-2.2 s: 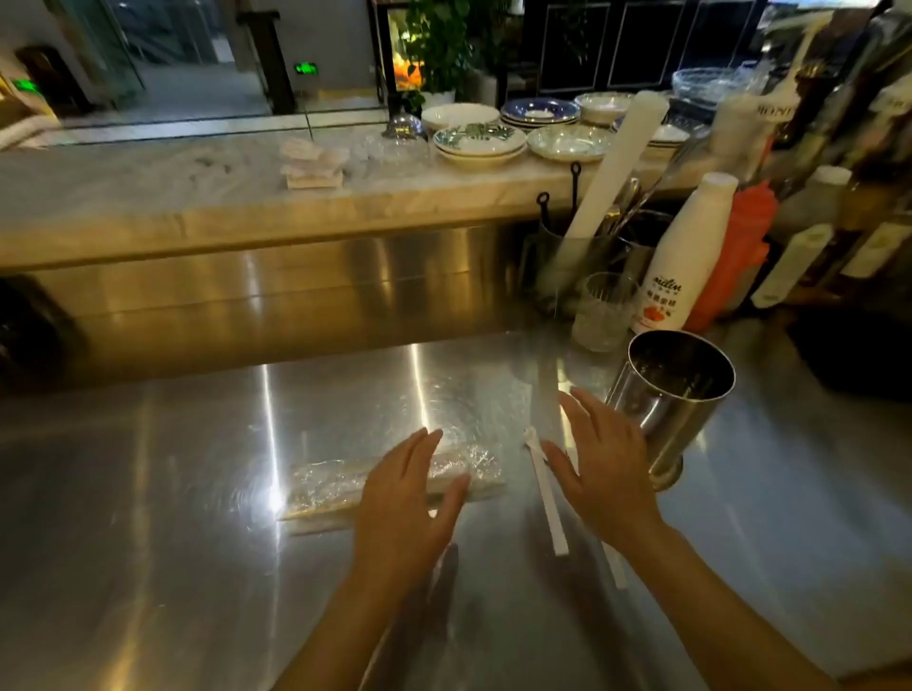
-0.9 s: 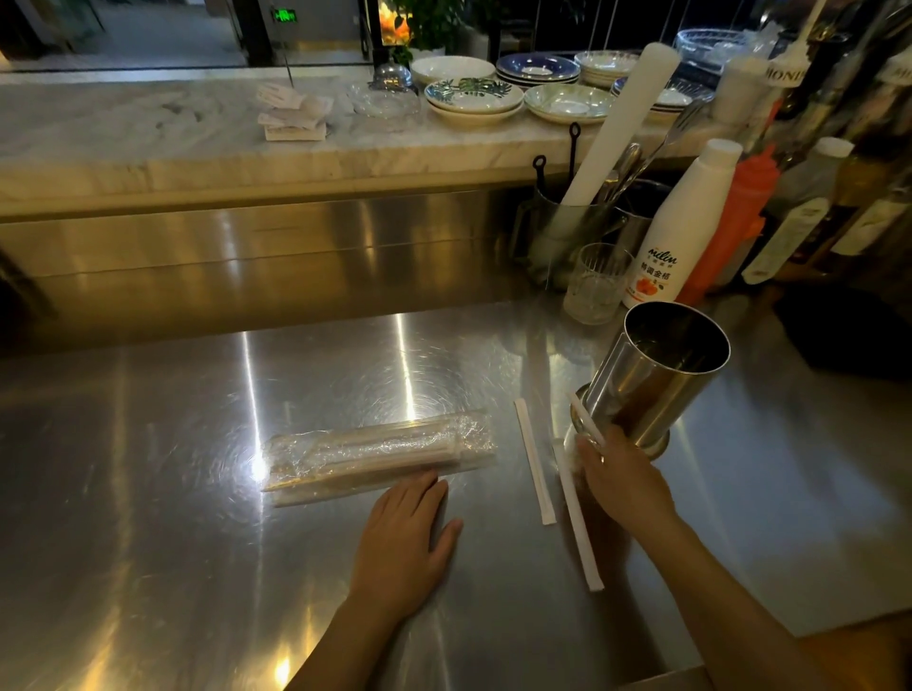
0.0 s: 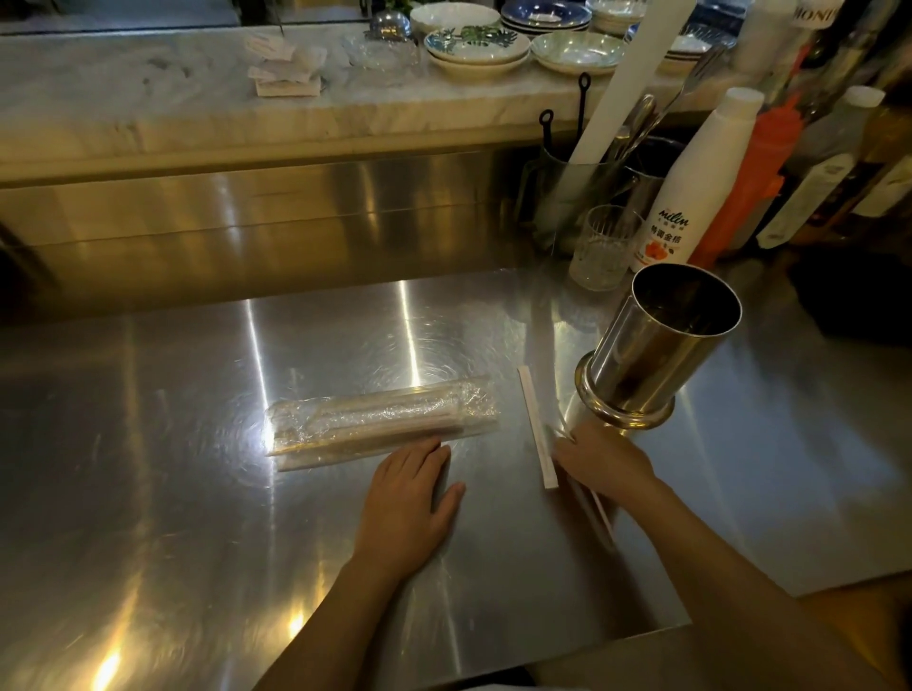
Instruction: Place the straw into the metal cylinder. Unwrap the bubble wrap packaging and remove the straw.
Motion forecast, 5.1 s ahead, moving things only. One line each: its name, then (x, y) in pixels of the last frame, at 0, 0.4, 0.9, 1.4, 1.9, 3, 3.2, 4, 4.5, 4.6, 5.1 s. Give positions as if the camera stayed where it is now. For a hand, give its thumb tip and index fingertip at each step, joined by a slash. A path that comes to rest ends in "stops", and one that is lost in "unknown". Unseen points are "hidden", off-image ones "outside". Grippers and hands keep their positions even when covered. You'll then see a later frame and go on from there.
paper-wrapped straw: (593, 502) (599, 413) (720, 254) hidden hidden hidden hidden hidden hidden hidden hidden
paper-wrapped straw: (601, 519) (582, 414) (704, 259) hidden hidden hidden hidden hidden hidden hidden hidden
paper-wrapped straw: (537, 427) (537, 427) (537, 427) (537, 427) (542, 430) (651, 297) stops
bundle of wrapped straws: (379, 423) (379, 423) (379, 423) (379, 423) (379, 423) (379, 423) (379, 423) (372, 424) (369, 443) (372, 449) (372, 477)
clear plastic wrap sheet: (383, 420) (383, 420) (383, 420) (383, 420) (383, 420) (383, 420) (383, 420) (386, 420) (382, 439) (385, 444) (388, 464)
left hand: (461, 481)/(448, 445) (461, 481)/(448, 446) (462, 482)/(447, 451) (462, 482)/(448, 446) (462, 480)/(450, 444) (463, 480)/(449, 446) (463, 479)/(450, 445) (376, 430)/(367, 378) (378, 446)/(376, 401) (372, 454)/(383, 426) (413, 488)/(393, 442)
right hand: (558, 437)/(571, 460) (568, 372)/(577, 398) (687, 242)/(707, 235) (620, 255)/(622, 254) (518, 414)/(532, 392) (642, 310)/(644, 314) (643, 286)/(651, 280) (426, 418)/(418, 380) (438, 456)/(432, 430) (424, 470)/(432, 446) (410, 439)/(423, 422)

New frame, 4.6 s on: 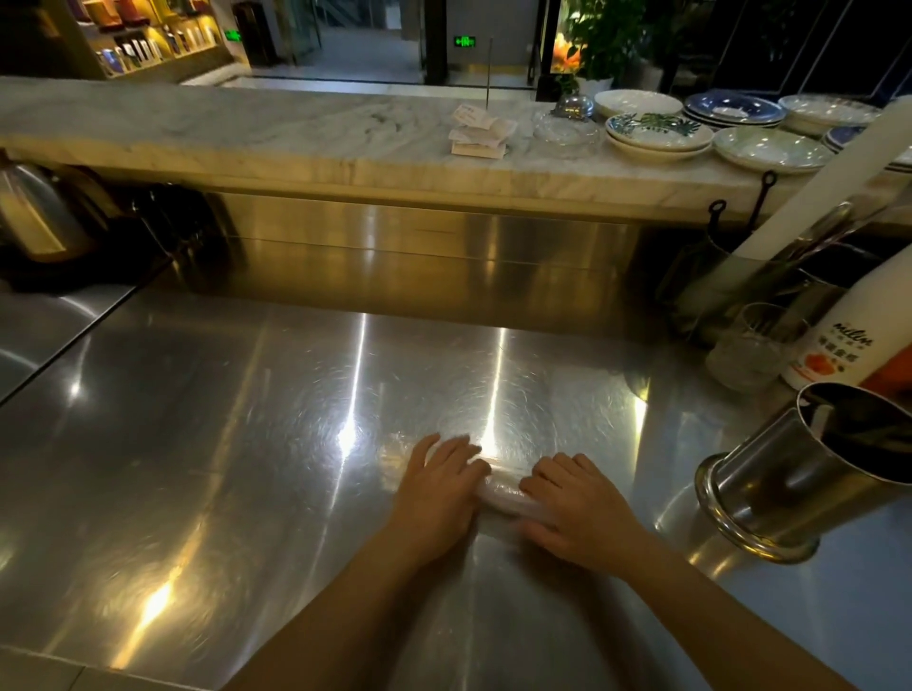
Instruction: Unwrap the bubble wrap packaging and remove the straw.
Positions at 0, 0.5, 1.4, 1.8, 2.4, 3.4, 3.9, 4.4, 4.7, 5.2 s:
bundle of wrapped straws: (496, 489) (494, 516) (502, 526) (493, 526) (486, 553) (490, 545) (511, 549) stops
clear plastic wrap sheet: (496, 486) (495, 507) (499, 496) (487, 479) (479, 452) (517, 414) (503, 428) (512, 408) (528, 398) (530, 382)
left hand: (471, 489)/(486, 466) (506, 537)/(494, 484) (500, 539)/(500, 516) (517, 534)/(504, 504) (503, 529)/(488, 525) (502, 575)/(501, 513) (549, 328)/(550, 272) (569, 256)/(557, 260) (552, 241)/(541, 242) (704, 283)/(741, 179)
right hand: (518, 523)/(529, 500) (507, 486)/(522, 473) (510, 472)/(520, 472) (520, 429)/(526, 435) (548, 358)/(556, 372) (599, 299)/(610, 313) (570, 291)/(575, 299) (596, 291)/(598, 265) (636, 344)/(623, 317) (642, 313)/(637, 309)

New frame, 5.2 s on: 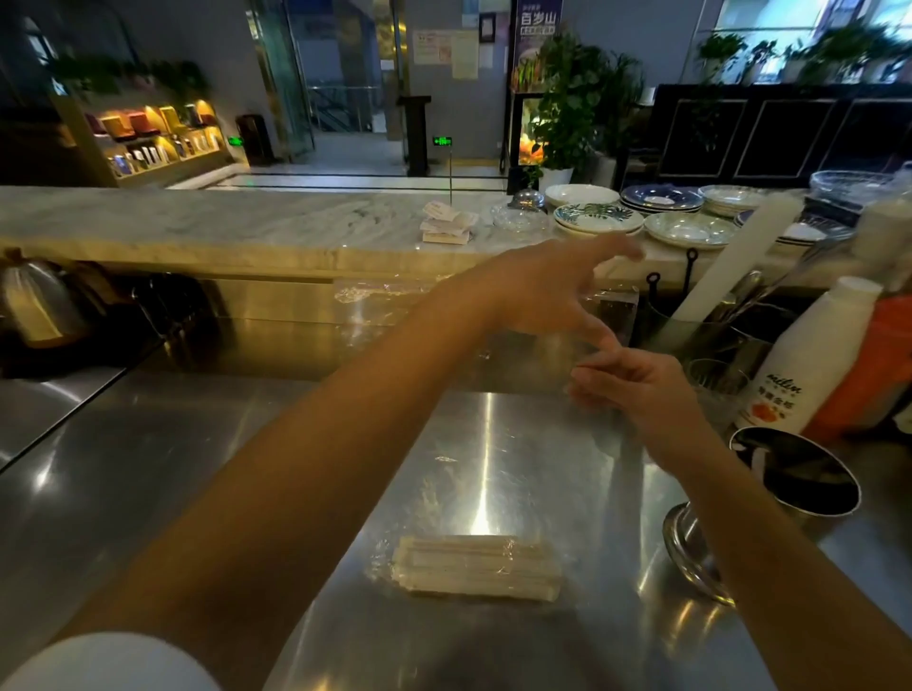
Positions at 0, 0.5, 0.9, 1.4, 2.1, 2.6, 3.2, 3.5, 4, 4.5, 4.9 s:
bundle of wrapped straws: (476, 567) (520, 539) (612, 512) (670, 497) (614, 495) (644, 474) (610, 493) (633, 469) (564, 504) (480, 491) (490, 501)
clear plastic wrap sheet: (482, 435) (496, 402) (498, 388) (500, 412) (481, 424) (483, 431) (479, 462) (531, 463) (530, 446) (508, 439) (487, 448)
left hand: (616, 344)/(636, 263) (585, 255)/(576, 258) (493, 221)/(490, 226) (472, 253)/(480, 226) (601, 347)/(584, 348) (535, 321)/(527, 325) (465, 378)/(463, 376) (461, 391)/(459, 382) (454, 371)/(458, 377) (471, 336)/(472, 340) (516, 386)/(507, 355)
right hand: (578, 371)/(571, 368) (590, 463)/(586, 451) (634, 405)/(629, 402) (616, 376)/(615, 377) (638, 436)/(639, 430) (679, 393)/(678, 391) (651, 425)/(645, 424) (671, 365)/(662, 366) (679, 357)/(674, 358) (668, 398)/(666, 407) (643, 415)/(638, 418)

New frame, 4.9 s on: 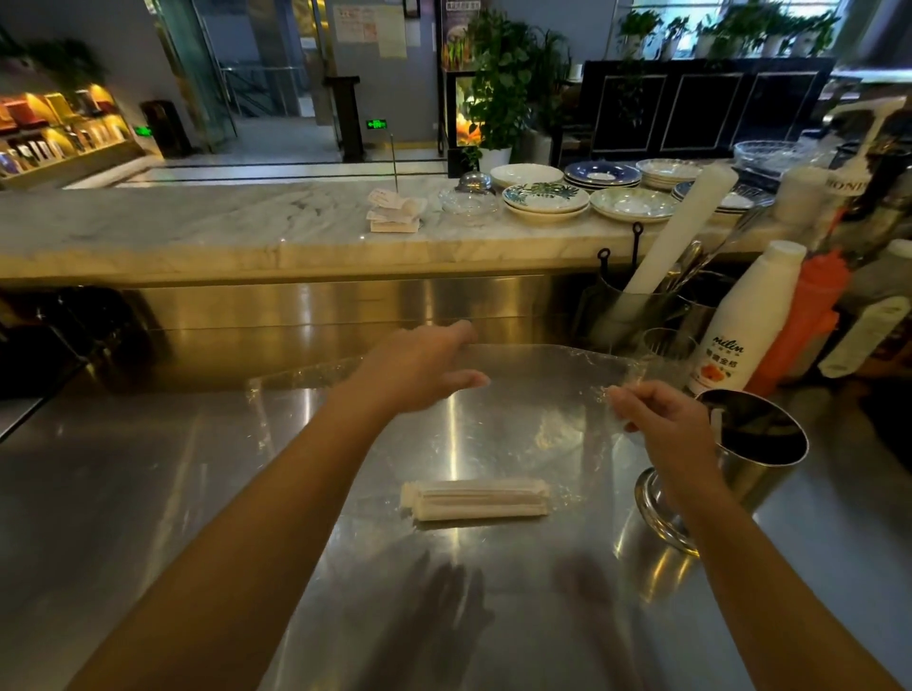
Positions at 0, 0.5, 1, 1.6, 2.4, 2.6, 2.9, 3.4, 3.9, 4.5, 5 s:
bundle of wrapped straws: (476, 500) (499, 457) (581, 436) outside outside outside outside outside outside outside outside
clear plastic wrap sheet: (463, 442) (499, 391) (548, 336) outside outside outside outside outside outside outside (859, 247)
left hand: (487, 377)/(475, 345) (530, 293)/(514, 303) (613, 204)/(597, 215) outside outside outside outside outside/(905, 172) (884, 234)/(885, 223) (782, 209)/(798, 208) (701, 228)/(705, 225)
right hand: (612, 391)/(608, 396) (594, 459)/(597, 437) (702, 432)/(696, 424) outside outside outside outside outside outside outside outside

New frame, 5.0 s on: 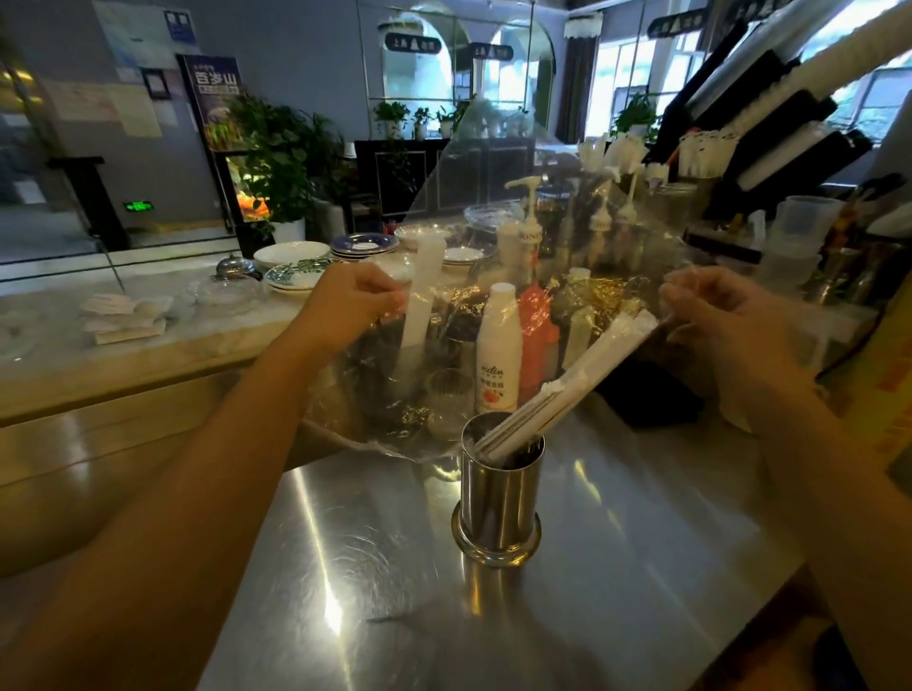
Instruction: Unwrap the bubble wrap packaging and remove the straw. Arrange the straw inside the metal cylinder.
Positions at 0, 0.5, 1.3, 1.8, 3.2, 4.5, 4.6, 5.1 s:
bundle of wrapped straws: (564, 389) (557, 375) (525, 407) (525, 409) (484, 434) stops
clear plastic wrap sheet: (506, 292) (489, 293) (472, 288) (468, 300) (448, 279) (280, 671) (282, 673) (285, 571)
left hand: (406, 293)/(410, 290) (384, 296)/(390, 297) (379, 308)/(382, 310) (369, 286)/(378, 288) (331, 243)/(291, 220) outside/(213, 644) outside/(211, 682) (223, 637)/(200, 625)
right hand: (666, 284)/(663, 279) (641, 232)/(651, 224) (596, 278)/(617, 254) (593, 290)/(586, 294) (606, 198)/(617, 198) (378, 625)/(376, 568) (378, 629)/(380, 564) (375, 574)/(374, 525)

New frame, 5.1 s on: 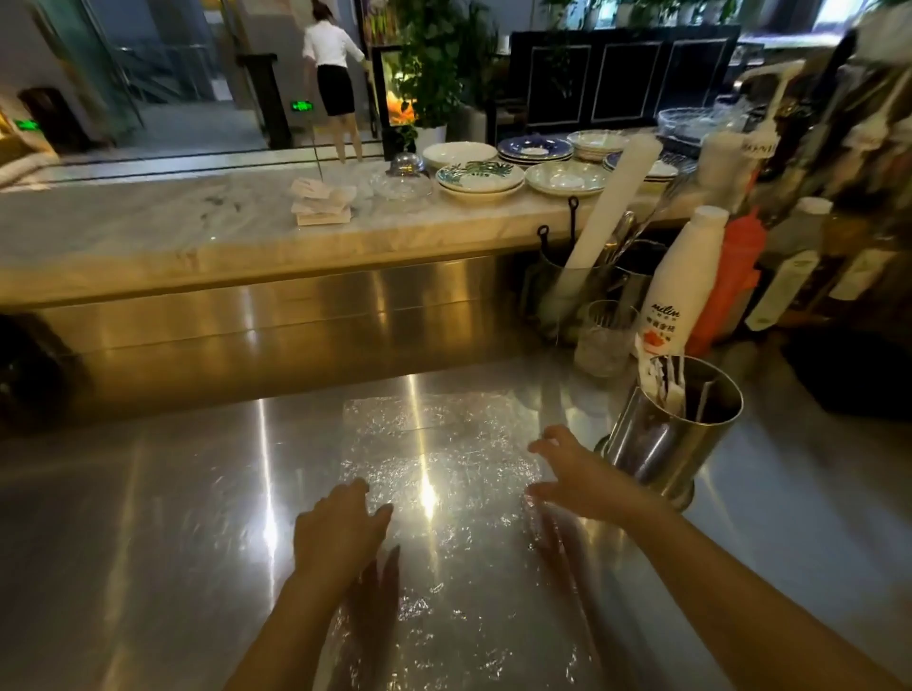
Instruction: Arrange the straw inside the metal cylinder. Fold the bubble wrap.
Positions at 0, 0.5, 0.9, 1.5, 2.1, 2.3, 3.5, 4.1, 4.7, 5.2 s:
bundle of wrapped straws: (663, 379) (665, 371) (667, 364) (660, 385) (681, 374) (680, 375) (665, 372) (675, 388) stops
clear plastic wrap sheet: (449, 534) (449, 534) (449, 534) (449, 534) (449, 534) (449, 534) (449, 534) (449, 534) (449, 534) (450, 571)
left hand: (388, 496)/(369, 480) (583, 373)/(576, 367) (696, 373)/(671, 326) (665, 385)/(661, 350) (688, 397)/(694, 361) (691, 395)/(694, 363) (651, 386)/(638, 355) (394, 478)/(375, 454) (375, 536)/(329, 523) (362, 534)/(347, 543)
right hand: (522, 485)/(522, 440) (638, 357)/(633, 350) (672, 380)/(671, 345) (682, 398)/(670, 378) (676, 402)/(676, 392) (689, 390)/(684, 388) (651, 361)/(648, 338) (488, 452)/(485, 421) (505, 505)/(505, 483) (523, 489)/(538, 497)

